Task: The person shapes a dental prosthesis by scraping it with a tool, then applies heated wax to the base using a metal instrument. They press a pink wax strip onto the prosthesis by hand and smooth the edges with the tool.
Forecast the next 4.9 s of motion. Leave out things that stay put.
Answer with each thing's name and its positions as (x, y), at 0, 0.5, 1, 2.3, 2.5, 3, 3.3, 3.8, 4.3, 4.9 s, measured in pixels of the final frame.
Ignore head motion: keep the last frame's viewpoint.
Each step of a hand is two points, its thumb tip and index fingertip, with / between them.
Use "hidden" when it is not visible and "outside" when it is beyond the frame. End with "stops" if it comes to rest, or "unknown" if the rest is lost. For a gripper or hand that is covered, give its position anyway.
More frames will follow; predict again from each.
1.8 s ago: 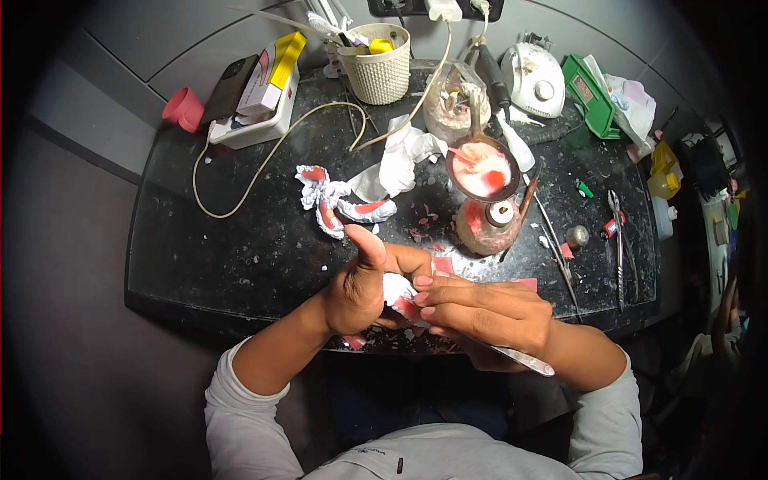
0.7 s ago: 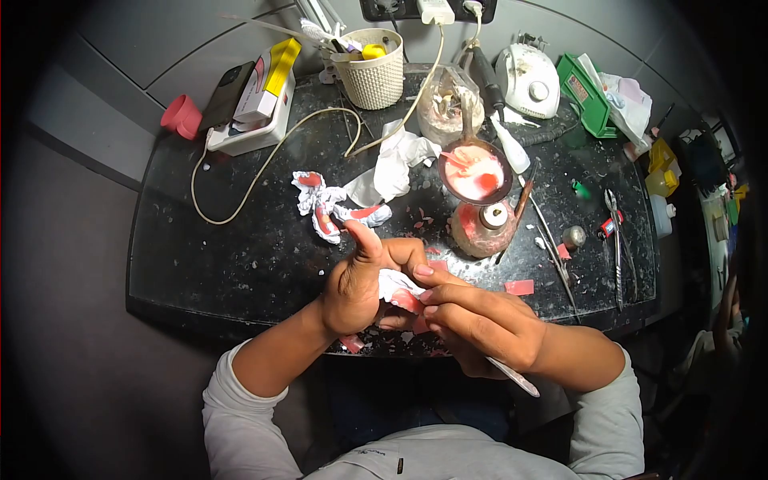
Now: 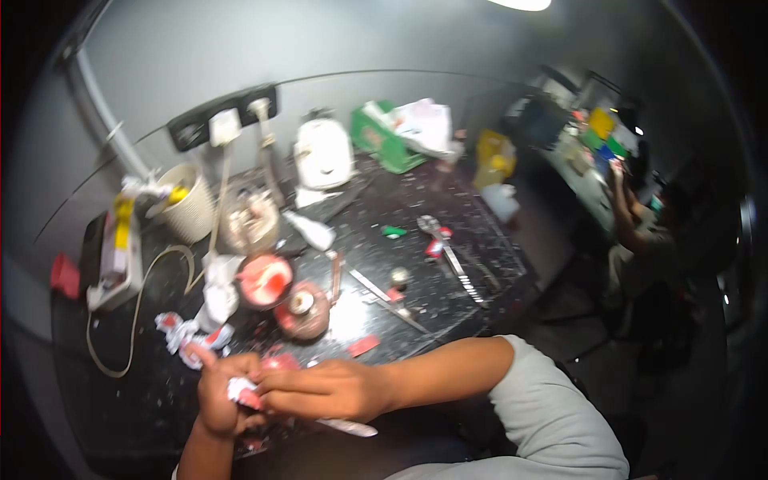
white dental cast with pink wax prosthesis: (245, 392) (238, 389) (233, 387) (252, 402) (256, 403) (253, 399) (251, 393) hidden hidden hidden
flat metal wax knife: (322, 420) (317, 416) (318, 418) (304, 431) (310, 439) hidden hidden hidden hidden hidden
left hand: (182, 338)/(248, 379) (187, 335)/(235, 376) (187, 332)/(239, 366) (103, 233)/(78, 242) (99, 238)/(78, 243) unknown

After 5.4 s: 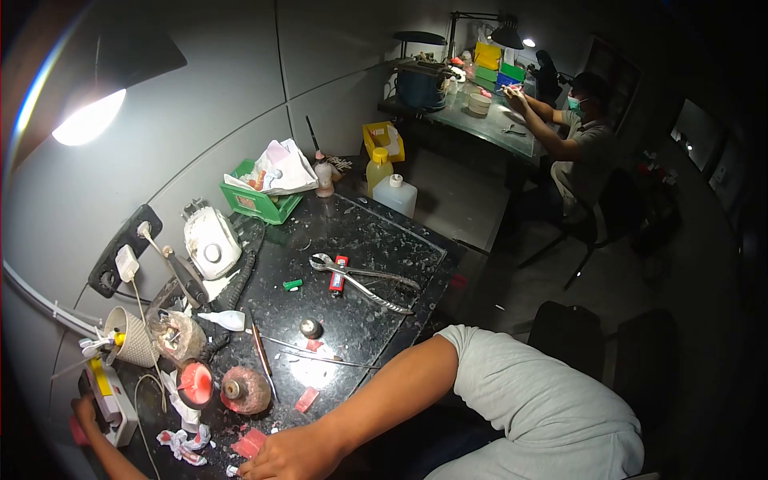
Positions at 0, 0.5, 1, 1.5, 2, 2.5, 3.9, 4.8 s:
white dental cast with pink wax prosthesis: (232, 472) outside outside outside (187, 468) (168, 438) (199, 468) (216, 464)
flat metal wax knife: hidden outside outside outside outside (227, 477) (237, 479) (241, 477)
right hand: outside outside outside (267, 476)/(234, 475) (215, 469)/(181, 465) (215, 465)/(174, 459) (221, 476)/(202, 470) (222, 469)/(208, 464)

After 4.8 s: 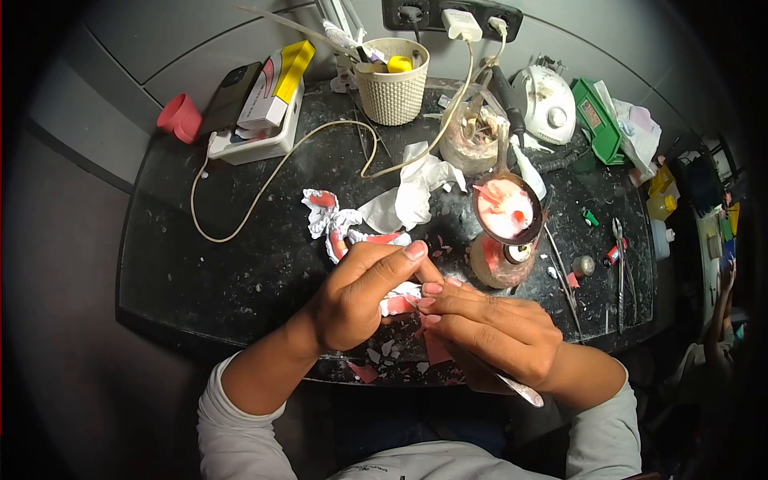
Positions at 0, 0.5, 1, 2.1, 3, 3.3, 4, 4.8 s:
white dental cast with pink wax prosthesis: (401, 300) (401, 293) (406, 290) (404, 293) (413, 268) (423, 264) (412, 289) (413, 286)
flat metal wax knife: (487, 367) (486, 366) (489, 370) (491, 350) (512, 343) (518, 347) (498, 353) (505, 351)
left hand: (414, 289)/(432, 250) (410, 240)/(435, 281) (406, 226)/(438, 272) (402, 226)/(431, 280) (399, 232)/(441, 240) (404, 254)/(442, 216) (410, 265)/(447, 254) (413, 254)/(448, 245)
right hand: (442, 329)/(441, 313) (446, 325)/(443, 309) (448, 318)/(451, 306) (444, 319)/(440, 299) (459, 322)/(465, 290) (470, 322)/(473, 282) (458, 330)/(450, 292) (462, 311)/(461, 287)

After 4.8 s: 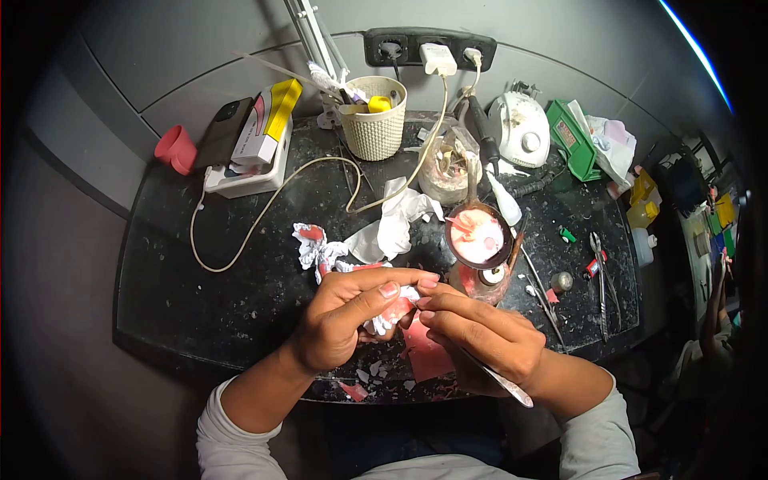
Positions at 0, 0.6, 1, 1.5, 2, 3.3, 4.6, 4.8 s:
white dental cast with pink wax prosthesis: (392, 310) (398, 306) (399, 310) (398, 291) (403, 296) (402, 297) (397, 284) (393, 297)
flat metal wax knife: (478, 364) (482, 365) (482, 368) (495, 353) (492, 364) (481, 355) (505, 336) (494, 347)
left hand: (390, 282)/(424, 272) (389, 283)/(426, 270) (391, 278)/(427, 273) (385, 271)/(422, 254) (397, 294)/(405, 252) (398, 290)/(414, 253) (388, 272)/(401, 233) (386, 269)/(414, 245)
right hand: (438, 330)/(434, 309) (442, 328)/(441, 306) (446, 332)/(445, 308) (466, 318)/(459, 306) (453, 326)/(451, 308) (436, 325)/(429, 311) (449, 325)/(452, 299) (448, 329)/(446, 307)

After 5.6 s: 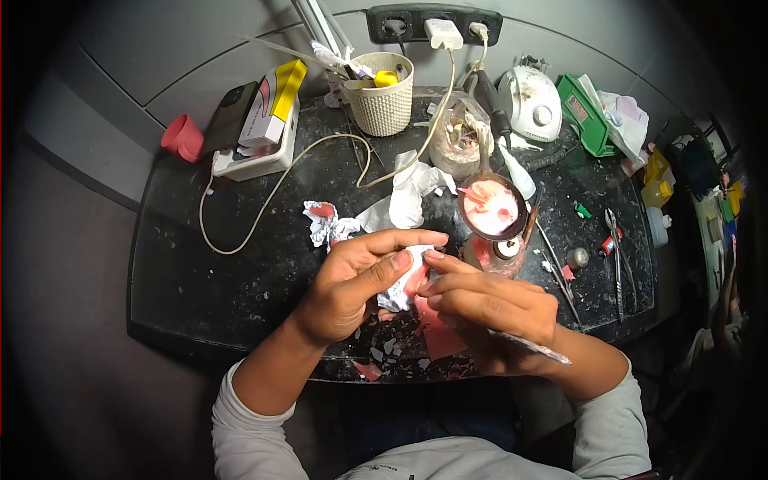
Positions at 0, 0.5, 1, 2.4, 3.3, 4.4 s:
white dental cast with pink wax prosthesis: (406, 278) (408, 278) (409, 277) (404, 261) (409, 269) (410, 272)
flat metal wax knife: (497, 332) (495, 335) (497, 332) (510, 310) (514, 315) (525, 310)
left hand: (406, 250)/(436, 231) (404, 251)/(433, 236) (402, 249)/(431, 234) (408, 274)/(397, 222) (424, 286)/(390, 237) (407, 288)/(399, 236)
right hand: (455, 302)/(442, 297) (456, 304)/(437, 295) (451, 306)/(441, 299) (461, 293)/(452, 277) (458, 298)/(455, 280) (468, 303)/(461, 287)

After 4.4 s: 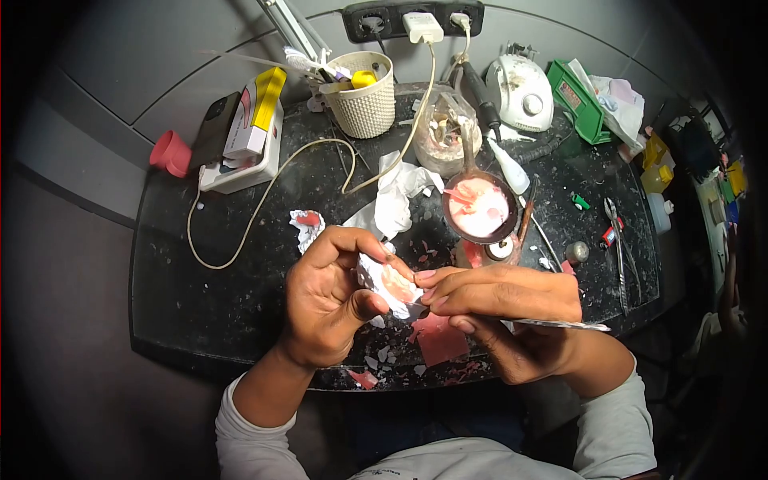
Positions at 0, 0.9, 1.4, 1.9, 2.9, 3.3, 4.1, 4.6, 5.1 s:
white dental cast with pink wax prosthesis: (390, 284) (396, 298) (398, 297) (397, 285) (378, 285) (383, 286) (391, 277) (392, 277) (369, 267)
flat metal wax knife: (515, 320) (514, 315) (511, 311) (498, 338) (478, 348) (460, 352) (453, 351) (455, 350) (475, 352)
left hand: (385, 303)/(378, 246) (386, 296)/(410, 243) (381, 281)/(416, 236) (385, 259)/(419, 233) (374, 249)/(410, 263) (377, 251)/(413, 253) (380, 252)/(410, 251) (380, 252)/(409, 249) (349, 221)/(399, 230)
right hand: (454, 314)/(444, 299) (453, 326)/(443, 315) (453, 322)/(443, 313) (442, 322)/(426, 295) (437, 320)/(422, 301) (416, 318)/(404, 300) (420, 319)/(401, 306) (420, 321)/(403, 302) (411, 347)/(415, 314)

